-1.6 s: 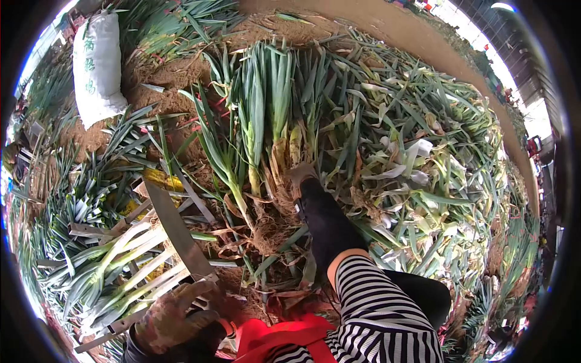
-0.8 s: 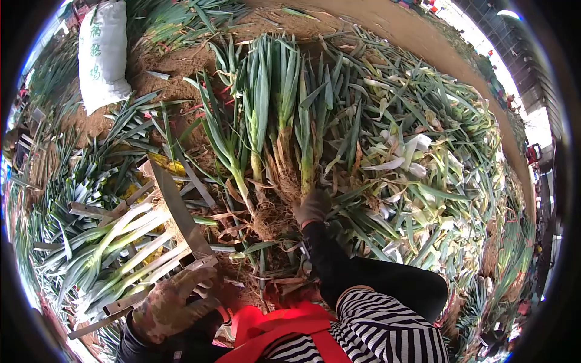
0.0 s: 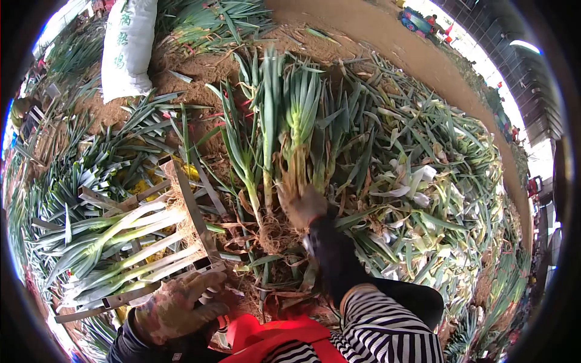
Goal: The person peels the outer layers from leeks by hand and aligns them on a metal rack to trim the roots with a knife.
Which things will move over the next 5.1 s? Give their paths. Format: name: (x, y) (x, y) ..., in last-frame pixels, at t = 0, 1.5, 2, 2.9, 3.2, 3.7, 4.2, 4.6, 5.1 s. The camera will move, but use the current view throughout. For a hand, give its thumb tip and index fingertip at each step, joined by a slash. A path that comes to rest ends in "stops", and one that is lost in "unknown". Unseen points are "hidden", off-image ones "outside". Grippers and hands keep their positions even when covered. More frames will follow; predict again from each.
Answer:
large leek with long white stem: (298, 145) (367, 224) (475, 161) (220, 188) (232, 189) (189, 214) (241, 186) (227, 224) (142, 240)
bunch of outer leek leaves: hidden hidden hidden hidden hidden (359, 148) (358, 173) (411, 211) (313, 273)
left hand: (225, 312)/(221, 280) (277, 274)/(280, 260) (296, 246)/(296, 227) (150, 210)/(216, 150) (165, 240)/(237, 169) (120, 223)/(226, 154) (248, 335)/(286, 181) (209, 298)/(271, 225) (130, 179)/(149, 193)
right hand: (291, 203)/(305, 195) (325, 275)/(321, 266) (430, 260)/(424, 246) (325, 280)/(359, 242) (296, 258)/(321, 242) (313, 256)/(287, 229) (307, 238)/(287, 219) (357, 231)/(339, 226) (291, 321)/(292, 297)

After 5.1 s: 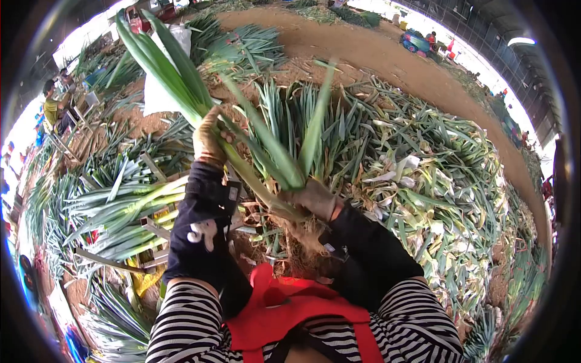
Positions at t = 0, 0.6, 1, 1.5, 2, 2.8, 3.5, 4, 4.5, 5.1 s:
large leek with long white stem: (213, 132) (228, 147) (245, 150) (224, 140) (226, 130) (253, 142) (258, 144) (255, 144) (256, 145) (224, 139)
bunch of outer leek leaves: (292, 163) (328, 216) (350, 229) (417, 210) hidden hidden hidden hidden hidden hidden
left hand: (216, 107)/(220, 117) (234, 127)/(233, 131) (250, 133)/(249, 136) (225, 122)/(226, 124) (213, 113)/(234, 97) (257, 138)/(272, 110) (267, 139)/(278, 114) (237, 127)/(277, 113) (244, 126)/(274, 116) (195, 109)/(230, 101)
right hand: (280, 193)/(283, 192) (329, 258)/(332, 249) (346, 265)/(348, 262) (419, 249)/(415, 247) (398, 139)/(399, 133) (268, 175)/(277, 168) (278, 164)/(281, 161) (287, 165)/(274, 169) (278, 177)/(276, 170) (285, 208)/(289, 204)

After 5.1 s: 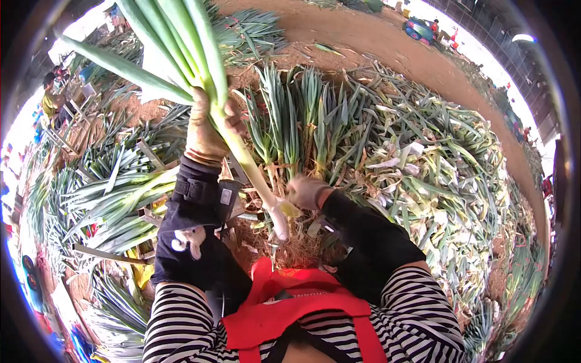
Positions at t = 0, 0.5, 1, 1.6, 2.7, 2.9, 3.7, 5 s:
large leek with long white stem: (222, 123) (219, 120) (196, 131) (211, 139) (199, 120) (199, 127) (271, 133) hidden
left hand: (191, 91)/(229, 81) (200, 89)/(218, 98) (177, 100)/(190, 108) (197, 107)/(206, 114) (185, 100)/(186, 103) (185, 95)/(187, 98) (87, 236)/(93, 234) (141, 232)/(132, 232)
right hand: (288, 194)/(291, 190) (273, 192)/(263, 187) (306, 224)/(289, 221) (336, 253)/(331, 237) (292, 207)/(305, 166) (268, 221)/(276, 199) (290, 165)/(295, 171) (188, 212)/(186, 203)

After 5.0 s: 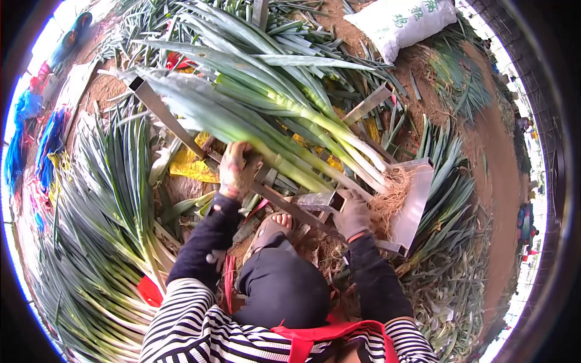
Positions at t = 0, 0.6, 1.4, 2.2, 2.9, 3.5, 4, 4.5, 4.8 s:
large leek with long white stem: hidden hidden hidden hidden (414, 201) (447, 196) (490, 122) (234, 123) (259, 150)
peeled leek with straight stem: (277, 162) (273, 172) (286, 154) (296, 164) stops
left hand: (258, 158)/(249, 146) (259, 175)/(241, 161) (275, 155)/(257, 137) (269, 158)/(253, 146) (258, 149)/(245, 143) (266, 151)/(252, 145) (272, 156)/(256, 144) (271, 149)/(258, 132) (263, 158)/(257, 144)
right hand: (333, 204)/(339, 193) (327, 209)/(339, 199) (338, 178)/(351, 169) (396, 157)/(396, 153) (391, 233)/(396, 237) (437, 243)/(434, 242) (456, 288)/(453, 250) (386, 211)/(348, 204) (372, 219)/(359, 214)

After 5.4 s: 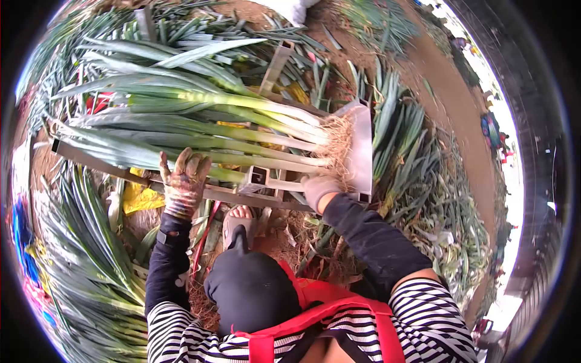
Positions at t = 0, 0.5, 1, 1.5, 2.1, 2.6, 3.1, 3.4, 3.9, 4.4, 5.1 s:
large leek with long white stem: (227, 174) (237, 174) (225, 176) (207, 173) (235, 177) (233, 177) (225, 178) stops
peeled leek with straight stem: (227, 159) (227, 159) (227, 159) (214, 148) (231, 162) (236, 167) (223, 168) stops
slender peeled leek: (227, 132) (227, 132) (227, 132) (227, 132) (227, 132) (227, 132) (227, 132) (227, 132) (227, 132) (228, 143) (234, 152)
left hand: (205, 178)/(209, 162) (211, 172)/(218, 163) (224, 177)/(228, 166) (227, 186)/(229, 169) (229, 179)/(234, 167) (231, 175)/(232, 163) (233, 156)/(240, 147) (241, 160)/(244, 152) (226, 127)/(225, 107) (238, 151)/(244, 136) (244, 155)/(248, 143)
right hand: (310, 190)/(310, 182) (287, 190)/(284, 175) (291, 191)/(292, 173) (267, 160)/(268, 147) (265, 173)/(269, 161) (262, 188)/(269, 166) (264, 190)/(272, 168) (278, 176)/(292, 156) (286, 185)/(300, 165) (287, 188)/(301, 171) (278, 173)/(290, 152)

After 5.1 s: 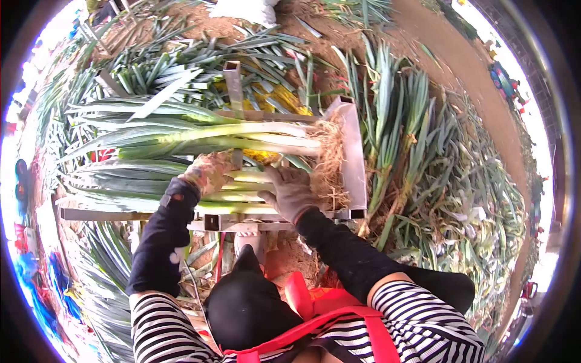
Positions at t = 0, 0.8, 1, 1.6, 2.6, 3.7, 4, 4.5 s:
peeled leek with bent leaf: (200, 134) (190, 136) (184, 127) hidden hidden hidden hidden hidden
slender peeled leek: (227, 175) (215, 175) stops
left hand: (228, 181)/(232, 167) (212, 132)/(213, 125) (197, 129)/(194, 119) unknown
right hand: (261, 192)/(271, 168) (264, 194)/(268, 170) (263, 194)/(269, 169) (264, 194)/(272, 169) (273, 193)/(278, 175) (269, 178)/(275, 161) stops

